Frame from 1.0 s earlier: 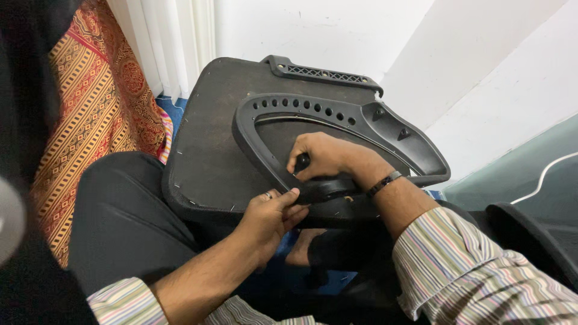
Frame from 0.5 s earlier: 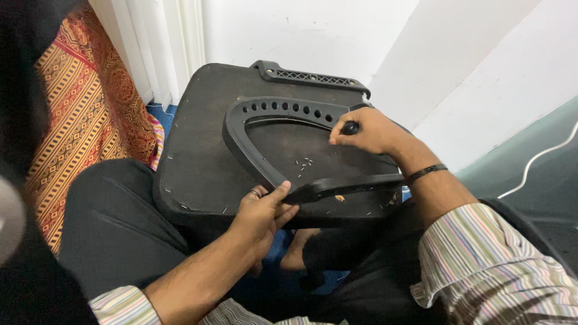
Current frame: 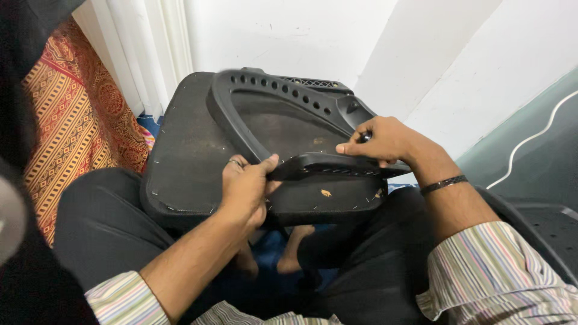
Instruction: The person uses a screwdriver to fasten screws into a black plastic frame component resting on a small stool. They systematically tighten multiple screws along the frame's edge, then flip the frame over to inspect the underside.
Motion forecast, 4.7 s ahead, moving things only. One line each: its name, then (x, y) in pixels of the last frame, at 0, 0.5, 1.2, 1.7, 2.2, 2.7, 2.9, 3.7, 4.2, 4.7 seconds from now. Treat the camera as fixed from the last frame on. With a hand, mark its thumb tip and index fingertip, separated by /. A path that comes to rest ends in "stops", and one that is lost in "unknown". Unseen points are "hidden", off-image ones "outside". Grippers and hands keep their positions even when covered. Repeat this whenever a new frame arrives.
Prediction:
black plastic armrest frame: (296, 93) (440, 22) (336, 81) (309, 182) (298, 172) (287, 170) (297, 176) (299, 193) stops
grey curved trim strip: hidden hidden hidden (303, 167) (292, 161) (283, 159) (289, 169) (292, 187) stops
black-handled screwdriver: (365, 137) (362, 150) hidden hidden hidden (347, 183) (387, 143) (395, 158) (408, 165) (403, 178)
black chair seat: (266, 144) (266, 144) (266, 144) (266, 144) (266, 144) (266, 144) (266, 144) (282, 148) (282, 151) (277, 152)
left hand: (274, 154)/(260, 158) (285, 85)/(275, 59) (243, 90)/(244, 81) (238, 131)/(241, 113) (226, 123)/(230, 104) (214, 120)/(218, 101) (209, 124)/(213, 100) (186, 135)/(162, 157) (189, 137)/(169, 152) (193, 132)/(164, 150)
right hand: (343, 150)/(357, 152) (357, 177)/(350, 144) (312, 114)/(314, 96) (320, 138)/(321, 106) (301, 192)/(297, 178) (337, 201)/(353, 204) (372, 156)/(380, 158) (374, 144)/(393, 159) (376, 149)/(393, 166) (377, 159)/(393, 176)

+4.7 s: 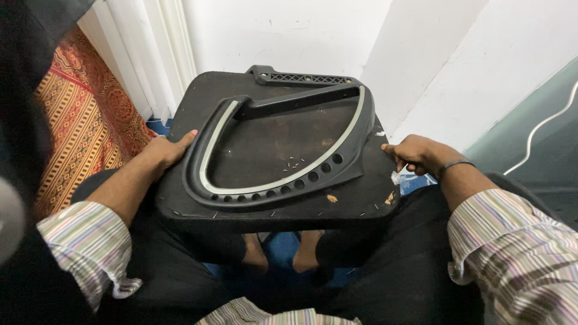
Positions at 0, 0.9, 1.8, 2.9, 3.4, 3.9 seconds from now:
black plastic armrest frame: (285, 189) (285, 189) (282, 197) (299, 189) (309, 189) (297, 173)
grey curved trim strip: (282, 181) (282, 181) (279, 188) hidden (340, 15) (358, 79)
black-handled screwdriver: (411, 164) hidden (300, 169) hidden (390, 43) (392, 96)
left hand: (197, 131)/(172, 150) (200, 134)/(178, 144) (212, 132)/(223, 136) (200, 52)/(221, 49) (239, 164)/(205, 120) (238, 124)/(243, 81)
right hand: (383, 146)/(401, 164) (388, 136)/(405, 154) (295, 188)/(295, 183) unknown

